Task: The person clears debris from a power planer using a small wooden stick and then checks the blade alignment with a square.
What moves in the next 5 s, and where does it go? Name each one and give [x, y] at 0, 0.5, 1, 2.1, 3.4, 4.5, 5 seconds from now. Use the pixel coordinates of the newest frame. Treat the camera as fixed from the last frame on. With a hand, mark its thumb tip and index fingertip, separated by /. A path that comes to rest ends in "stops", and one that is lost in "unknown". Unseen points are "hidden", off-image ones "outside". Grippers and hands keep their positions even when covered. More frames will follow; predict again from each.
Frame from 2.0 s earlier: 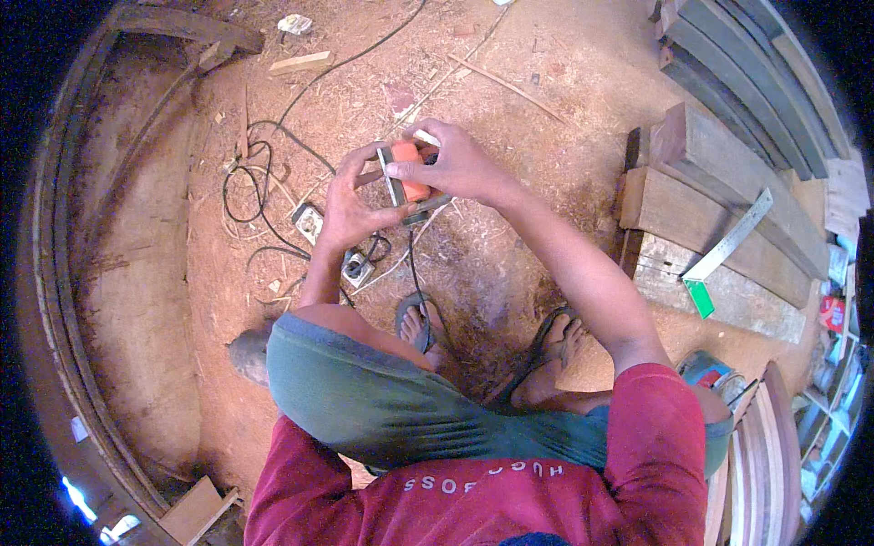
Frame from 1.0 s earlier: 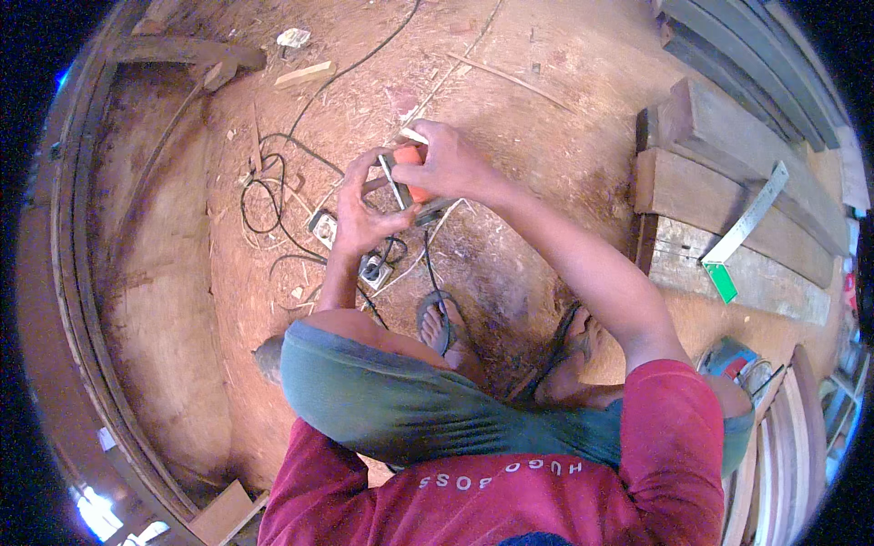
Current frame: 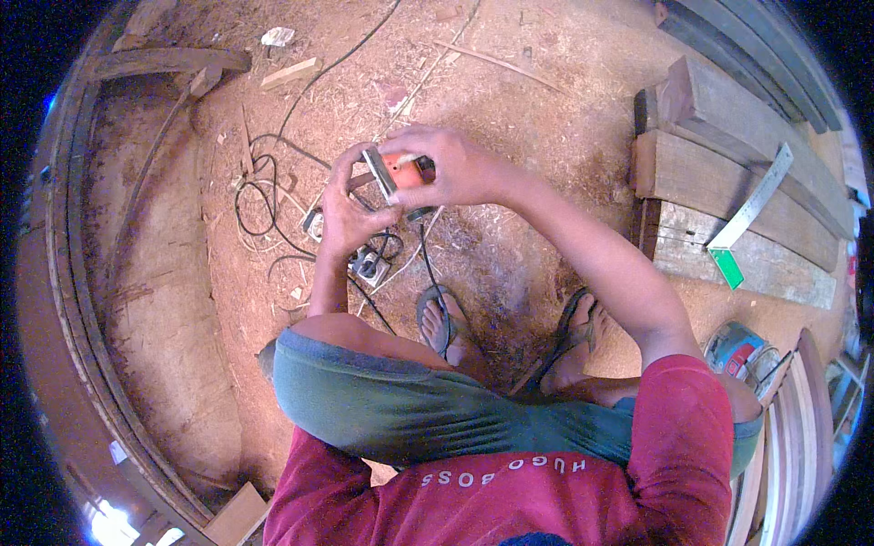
orange power planer: [402, 172] [406, 169] [416, 160] [405, 153] hidden [402, 147] [398, 146]
small wooden stick: [422, 109] [436, 99] [463, 84] [390, 170] [400, 184] [386, 169] [381, 164]
right hand: [404, 200]/[384, 152] [404, 115]/[409, 109] [462, 89]/[460, 77] [411, 202]/[414, 199] [412, 223]/[412, 199] [422, 202]/[406, 189] [416, 192]/[401, 182]

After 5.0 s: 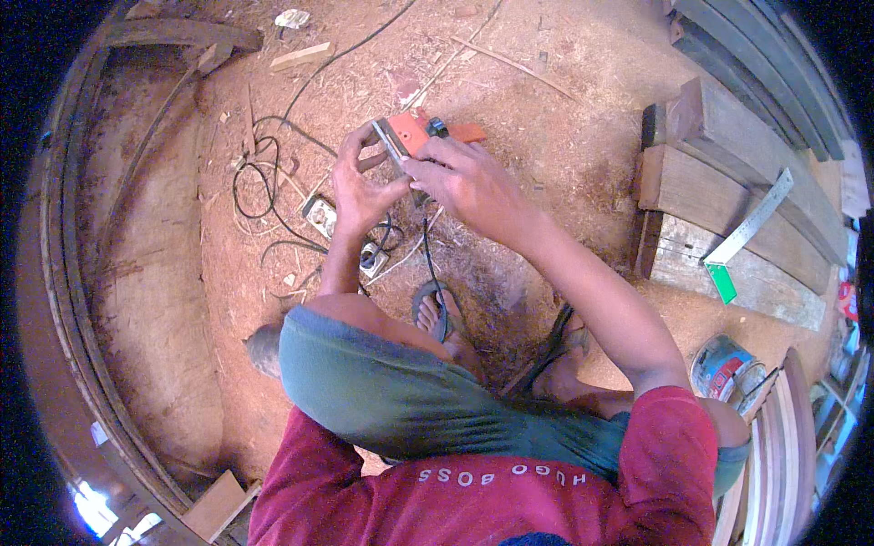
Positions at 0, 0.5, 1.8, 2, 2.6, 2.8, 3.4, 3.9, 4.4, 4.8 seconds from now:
left hand: [410, 172]/[379, 122] [412, 178]/[375, 126] [419, 179]/[381, 125] [419, 181]/[382, 128] [416, 179]/[377, 125] [414, 181]/[377, 125] [414, 175]/[377, 122] [421, 178]/[380, 123] stops
right hand: [429, 184]/[414, 173] [419, 182]/[406, 162] [428, 182]/[421, 170] [428, 184]/[416, 167] [427, 182]/[414, 165] [429, 185]/[411, 166] [421, 175]/[415, 159] [419, 162]/[418, 153] [408, 152]/[416, 152] [410, 152]/[416, 152]

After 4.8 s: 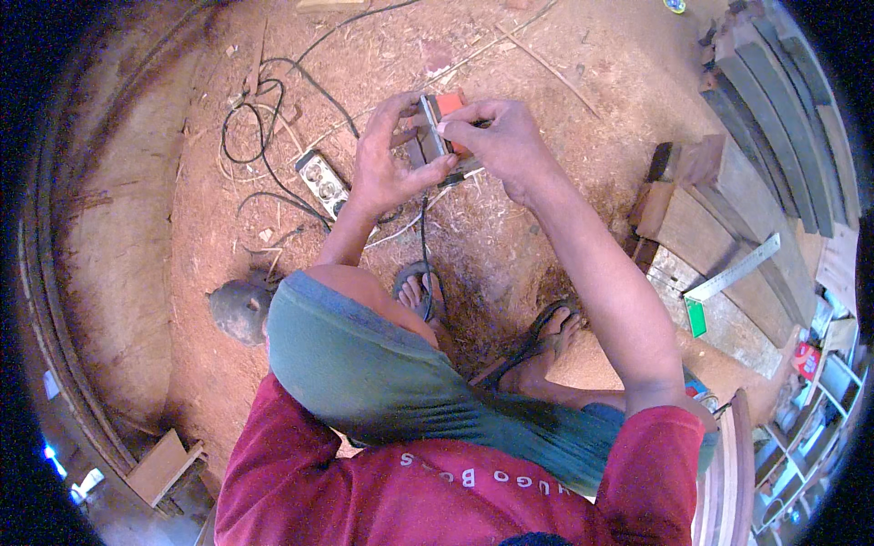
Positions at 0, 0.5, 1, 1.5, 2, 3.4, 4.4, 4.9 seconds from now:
orange power planer: [447, 112] [446, 117] [444, 109] [457, 131] [454, 126] stops
left hand: [452, 161]/[420, 97] [445, 158]/[418, 102] [450, 135]/[423, 94] [446, 138]/[423, 101] [435, 127]/[420, 97] [433, 131]/[421, 96] [418, 131]/[410, 96] [427, 130]/[416, 94]
right hand: [444, 130]/[447, 131] [446, 133]/[451, 132] [441, 125]/[447, 127] [449, 112]/[455, 115] [461, 156]/[438, 97] [470, 108]/[474, 122] [460, 96]/[463, 110] [468, 101]/[470, 110]

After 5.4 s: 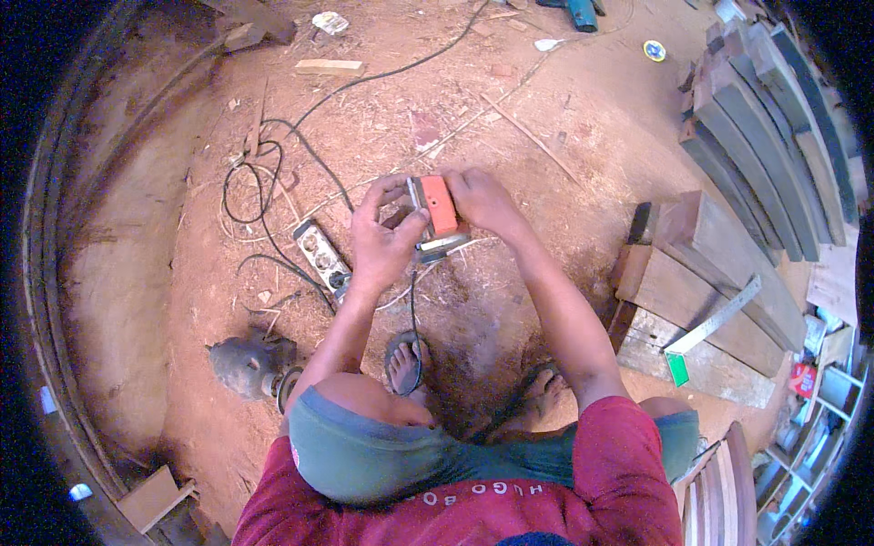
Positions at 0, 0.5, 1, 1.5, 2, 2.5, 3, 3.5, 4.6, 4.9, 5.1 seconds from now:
orange power planer: [438, 207] [442, 209] [451, 207] [449, 207] [457, 206] [443, 209] [437, 206] stops
left hand: [421, 213]/[408, 180] [427, 216]/[412, 179] [432, 213]/[415, 182] [432, 215]/[414, 181] [434, 218]/[417, 184] [427, 215]/[411, 180] [420, 212]/[408, 178] [417, 213]/[408, 176] [413, 208]/[407, 170] [413, 198]/[408, 171] [406, 190]/[407, 169]
right hand: [445, 180]/[450, 187] [463, 182]/[456, 187] [461, 182]/[461, 186] [465, 170]/[459, 184] [466, 181]/[469, 195] [464, 187]/[458, 188] [444, 208]/[439, 167] [434, 238]/[421, 174] [433, 239]/[431, 207] [429, 232]/[428, 198] [431, 234]/[431, 199]

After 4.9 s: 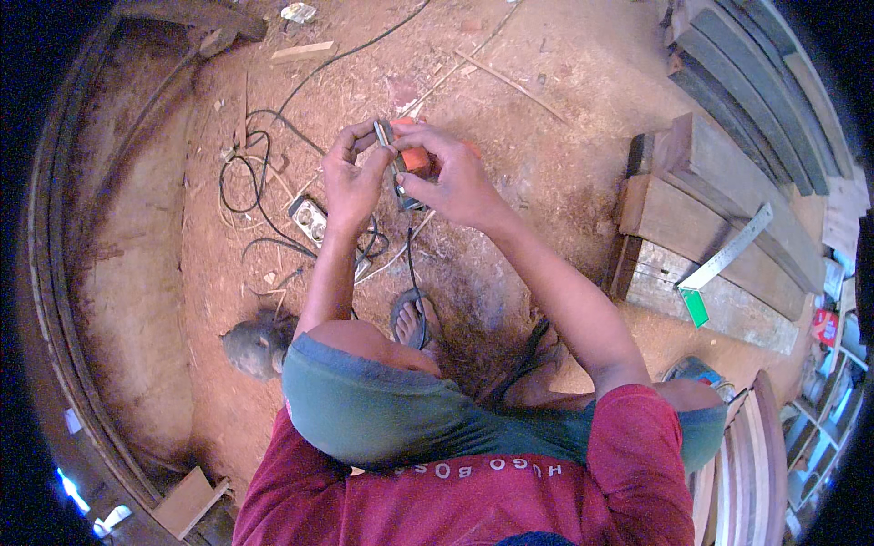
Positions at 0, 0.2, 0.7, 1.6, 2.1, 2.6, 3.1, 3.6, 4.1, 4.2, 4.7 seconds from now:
small wooden stick: hidden hidden hidden [426, 187] [415, 189] [415, 187] [413, 188] [405, 174] stops
left hand: [387, 150]/[379, 126] [379, 144]/[377, 124] [384, 140]/[380, 124] [386, 134]/[378, 116] [379, 132]/[377, 117] [382, 131]/[376, 115] [386, 130]/[381, 113] [392, 133]/[380, 113] [386, 133]/[377, 114] stops
right hand: [404, 178]/[398, 145] [406, 179]/[401, 146] [408, 178]/[407, 166] [438, 212]/[449, 209] [423, 213]/[434, 210] [425, 209]/[436, 207] [417, 207]/[424, 187] [413, 208]/[417, 194] [395, 186]/[401, 184] [398, 185]/[404, 185] [405, 199]/[409, 200]

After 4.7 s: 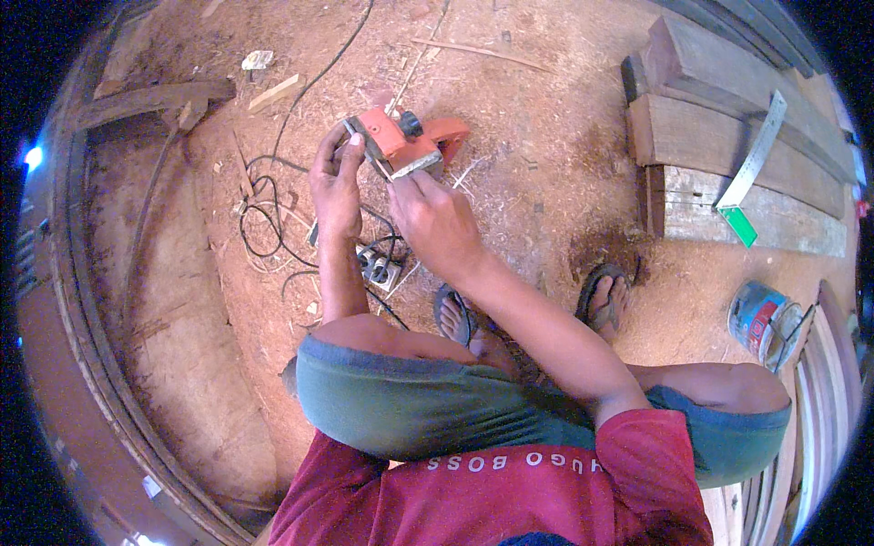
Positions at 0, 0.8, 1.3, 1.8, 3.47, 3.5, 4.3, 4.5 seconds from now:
small wooden stick: [384, 175] [382, 173] [387, 182] [398, 189] [392, 190] [392, 190] [382, 181] [377, 181]
left hand: [359, 138]/[349, 123] [348, 134]/[343, 123] [352, 145]/[344, 130] [376, 164]/[349, 139] [387, 186]/[357, 148] [386, 186]/[357, 148] [363, 165]/[348, 141] [362, 164]/[348, 142]
right hand: [399, 197]/[404, 196] [392, 192]/[396, 188] [397, 198]/[399, 195] [404, 206]/[409, 204] [394, 206]/[415, 216] [394, 206]/[415, 216] [391, 208]/[404, 213] [387, 203]/[398, 206]

